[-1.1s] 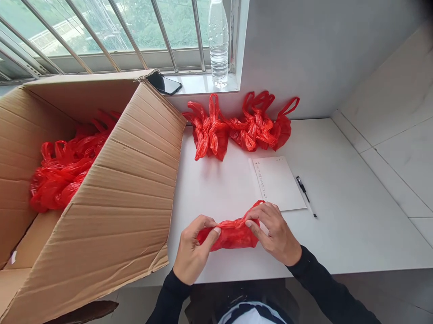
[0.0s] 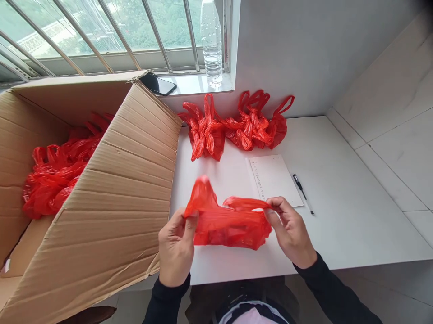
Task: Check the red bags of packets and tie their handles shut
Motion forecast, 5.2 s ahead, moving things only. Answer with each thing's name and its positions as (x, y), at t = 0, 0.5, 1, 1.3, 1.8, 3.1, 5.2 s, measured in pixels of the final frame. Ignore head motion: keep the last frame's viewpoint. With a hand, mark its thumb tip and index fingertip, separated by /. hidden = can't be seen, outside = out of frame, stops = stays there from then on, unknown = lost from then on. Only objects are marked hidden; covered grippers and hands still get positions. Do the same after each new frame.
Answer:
red plastic bag of packets: (229, 225) (236, 219) (231, 220) (234, 227) (235, 221) (228, 235) (242, 238)
left hand: (198, 215)/(205, 217) (200, 225)/(199, 225) (210, 238)/(214, 228) (218, 231)/(208, 228) (229, 229)/(224, 222) (211, 219)/(207, 214) (225, 226)/(233, 214)
right hand: (266, 210)/(263, 210) (275, 220)/(277, 215) (251, 242)/(240, 233) (250, 237)/(239, 233) (243, 228)/(235, 232) (250, 222)/(240, 224) (256, 210)/(253, 219)

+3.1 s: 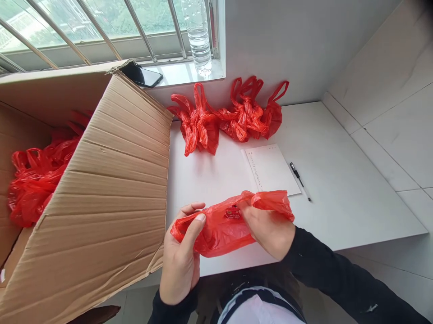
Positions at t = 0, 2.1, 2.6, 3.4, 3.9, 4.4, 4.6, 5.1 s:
red plastic bag of packets: (227, 229) (240, 231) (241, 229) (237, 230) (243, 235) (237, 271) (227, 255) (225, 245)
left hand: (206, 214)/(202, 210) (221, 221)/(229, 208) (222, 220)/(229, 207) (199, 235)/(208, 226) (168, 236)/(199, 249) (244, 245)/(253, 274) (216, 203)/(235, 218) (215, 229)/(219, 227)
right hand: (247, 214)/(238, 216) (254, 201)/(250, 211) (251, 202)/(249, 211) (295, 210)/(291, 192) (316, 222)/(308, 210) (251, 240)/(230, 220) (249, 218)/(250, 225) (227, 206)/(217, 209)

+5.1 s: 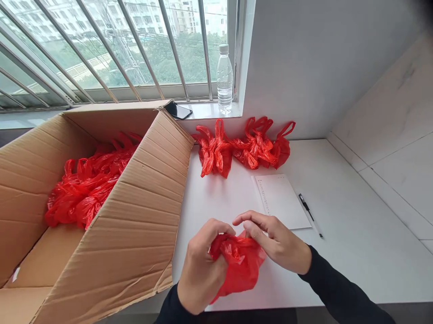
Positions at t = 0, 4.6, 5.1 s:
red plastic bag of packets: (210, 156) (208, 155) (207, 176)
left hand: (231, 247)/(236, 245) (208, 140)/(202, 136) (189, 171)/(193, 178)

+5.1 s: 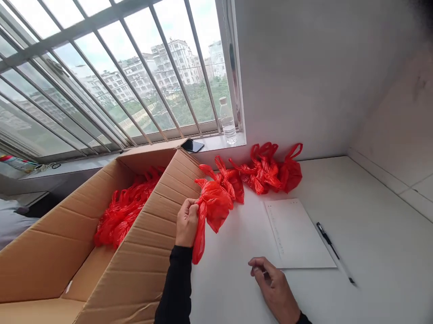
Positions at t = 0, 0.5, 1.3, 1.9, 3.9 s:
red plastic bag of packets: (214, 204) (240, 270) (238, 264) (238, 266) (234, 280)
left hand: (198, 200)/(201, 206) (230, 265)/(235, 270) (228, 269)/(230, 269) (213, 256)/(215, 257) (210, 282)/(205, 279)
right hand: (257, 266)/(249, 268) (251, 260)/(248, 261) (256, 265)/(255, 268) (268, 264)/(267, 266) (250, 297)/(246, 274)

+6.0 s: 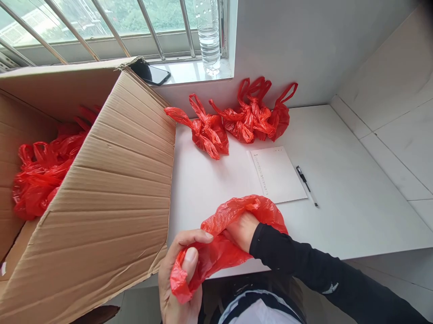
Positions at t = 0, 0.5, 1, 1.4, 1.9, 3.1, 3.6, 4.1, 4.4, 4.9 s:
red plastic bag of packets: (227, 238) (231, 237) (229, 237) (231, 238) (230, 237) (231, 238) (234, 236) (235, 237) (235, 236) (238, 235)
left hand: (196, 247)/(205, 244) (194, 245)/(202, 242) (197, 241)/(205, 240) (195, 242)/(203, 242) (194, 242)/(203, 243) (194, 241)/(204, 243) (196, 241)/(209, 242) (195, 238)/(208, 240) (194, 237)/(207, 239) (199, 235)/(212, 237)

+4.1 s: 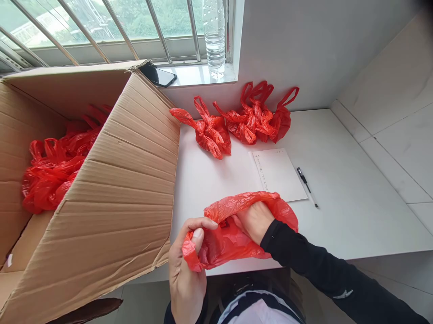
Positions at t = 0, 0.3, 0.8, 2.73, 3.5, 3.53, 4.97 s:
red plastic bag of packets: (237, 232) (237, 231) (240, 230) (245, 229) (246, 221) (247, 221) (254, 253)
left hand: (200, 230)/(212, 232) (199, 229)/(211, 231) (203, 227)/(215, 230) (209, 225)/(223, 228) (216, 239)/(208, 212) (217, 236)/(210, 214) unknown
right hand: (238, 213)/(232, 215) (241, 219)/(233, 217) (249, 211)/(243, 215) (251, 217)/(245, 217) (297, 207)/(292, 185) (296, 206)/(291, 187) (268, 221)/(256, 216)

